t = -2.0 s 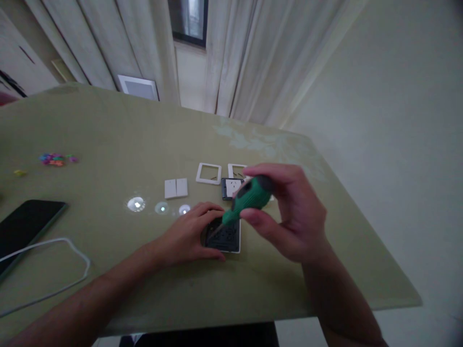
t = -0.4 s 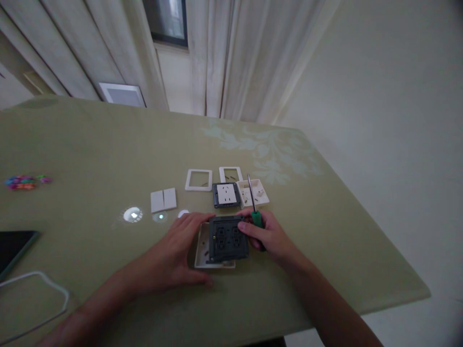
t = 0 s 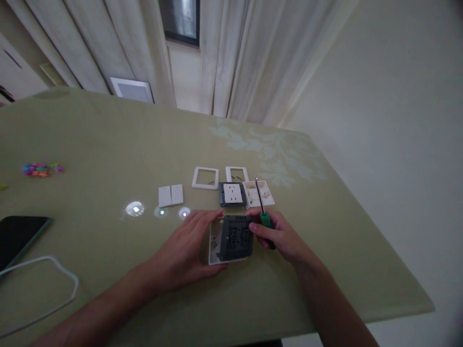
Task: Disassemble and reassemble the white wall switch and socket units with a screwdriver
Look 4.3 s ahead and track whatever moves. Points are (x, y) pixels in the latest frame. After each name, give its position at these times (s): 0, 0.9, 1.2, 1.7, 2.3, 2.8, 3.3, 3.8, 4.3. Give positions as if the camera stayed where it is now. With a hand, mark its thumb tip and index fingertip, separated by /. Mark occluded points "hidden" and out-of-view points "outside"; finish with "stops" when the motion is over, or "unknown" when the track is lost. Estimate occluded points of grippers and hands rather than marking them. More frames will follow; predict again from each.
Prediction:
green-handled screwdriver: (265, 217) (262, 221) (262, 220) (263, 221) (261, 221) (256, 217) (251, 203) (245, 195) (232, 196)
dark grey switch module: (237, 237) (232, 243) (231, 244) (230, 243) (231, 244) (229, 241) (224, 240) stops
left hand: (220, 260)/(227, 214) (230, 272)/(232, 219) (230, 271)/(231, 218) (228, 269)/(230, 218) (230, 271)/(230, 219) (226, 265)/(226, 220) (221, 262)/(224, 224) (215, 256)/(222, 217) (212, 254)/(223, 218)
right hand: (247, 225)/(246, 220) (243, 230)/(242, 225) (243, 230)/(242, 225) (244, 230)/(241, 224) (242, 231)/(240, 223) (238, 226)/(243, 219) (256, 212)/(245, 192) (230, 186)/(242, 177) (215, 196)/(222, 191)

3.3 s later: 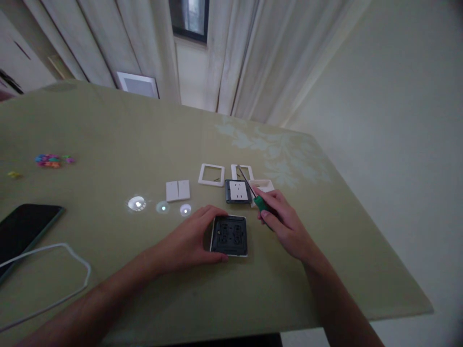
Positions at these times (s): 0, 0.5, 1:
green-handled screwdriver: (258, 200) (259, 191) (244, 191)
left hand: (225, 257)/(229, 220) (220, 250)/(228, 213) (218, 248)/(230, 215)
right hand: (262, 209)/(252, 190) (243, 182)/(256, 173) (226, 191)/(234, 187)

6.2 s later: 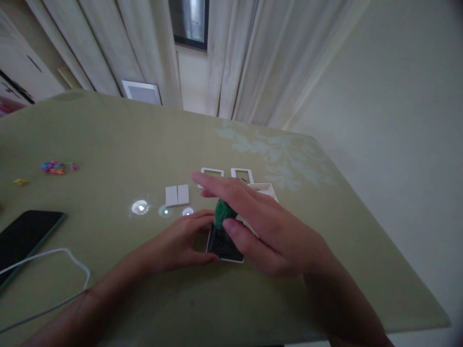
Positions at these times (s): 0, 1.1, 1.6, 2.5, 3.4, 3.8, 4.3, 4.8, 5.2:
green-handled screwdriver: (222, 214) (226, 208) (254, 222) (284, 227) (288, 223) (288, 224) (291, 225) stops
small metal screw: hidden hidden (218, 185) (218, 185) hidden hidden hidden hidden (246, 237)
right hand: (221, 231)/(190, 192) (234, 219)/(205, 184) (245, 238)/(255, 201) (303, 202)/(294, 201) (306, 196)/(297, 198) (304, 196)/(295, 199) (307, 195)/(299, 198) stops

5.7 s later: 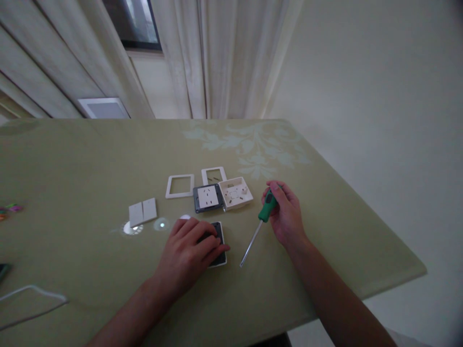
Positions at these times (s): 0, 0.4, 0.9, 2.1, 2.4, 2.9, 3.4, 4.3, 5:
green-handled screwdriver: (264, 216) (270, 219) (226, 195) (219, 203) (220, 201) (220, 206) (217, 203) (216, 206) (197, 210)
left hand: (225, 242)/(218, 245) (228, 261)/(224, 224) (220, 255)/(220, 222) (221, 256)/(221, 220) (222, 256)/(221, 222) (222, 257)/(221, 220) (222, 257)/(221, 221) (222, 258)/(222, 219) (219, 250)/(218, 222)
right hand: (272, 183)/(270, 185) (279, 183)/(280, 177) (204, 189)/(210, 193) (209, 182)/(212, 188) (204, 190)/(208, 195) (208, 190)/(213, 194) (205, 189)/(208, 194) (209, 182)/(210, 188) (194, 211)/(170, 198)

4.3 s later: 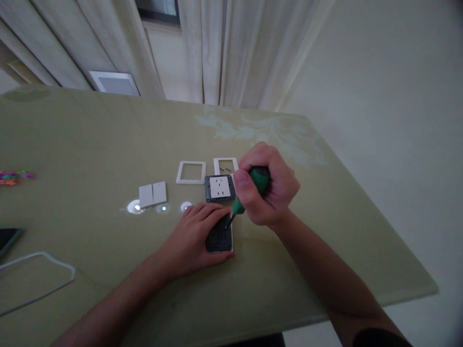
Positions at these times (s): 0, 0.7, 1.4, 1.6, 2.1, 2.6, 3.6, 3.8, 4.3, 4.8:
green-handled screwdriver: (243, 200) (224, 202) (224, 207) (226, 201) (230, 201) (234, 200) (228, 195) (239, 197) (226, 199) (231, 193)
dark grey switch module: (219, 233) (217, 232) (215, 225) stops
white switch back box: (221, 235) (219, 233) (218, 226) stops
left hand: (229, 251)/(232, 212) (226, 241)/(228, 214) (225, 237)/(225, 205) stops
right hand: (237, 173)/(237, 179) (220, 203)/(195, 186) (226, 205)/(200, 180) (224, 207)/(204, 181) (220, 203)/(209, 177) (222, 197)/(211, 174) (222, 199)/(204, 169) (221, 194)/(214, 173) (216, 209)/(197, 181) (218, 196)/(219, 176)

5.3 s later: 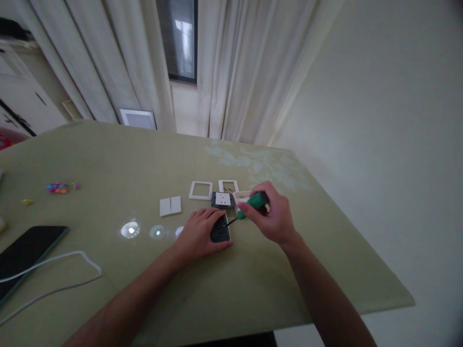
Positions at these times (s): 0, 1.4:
green-handled screwdriver: (246, 211) (294, 219)
white switch back box: (221, 231) (232, 235)
left hand: (228, 243)/(227, 214) (232, 245)/(237, 213)
right hand: (241, 200)/(254, 197) (287, 203)/(275, 228)

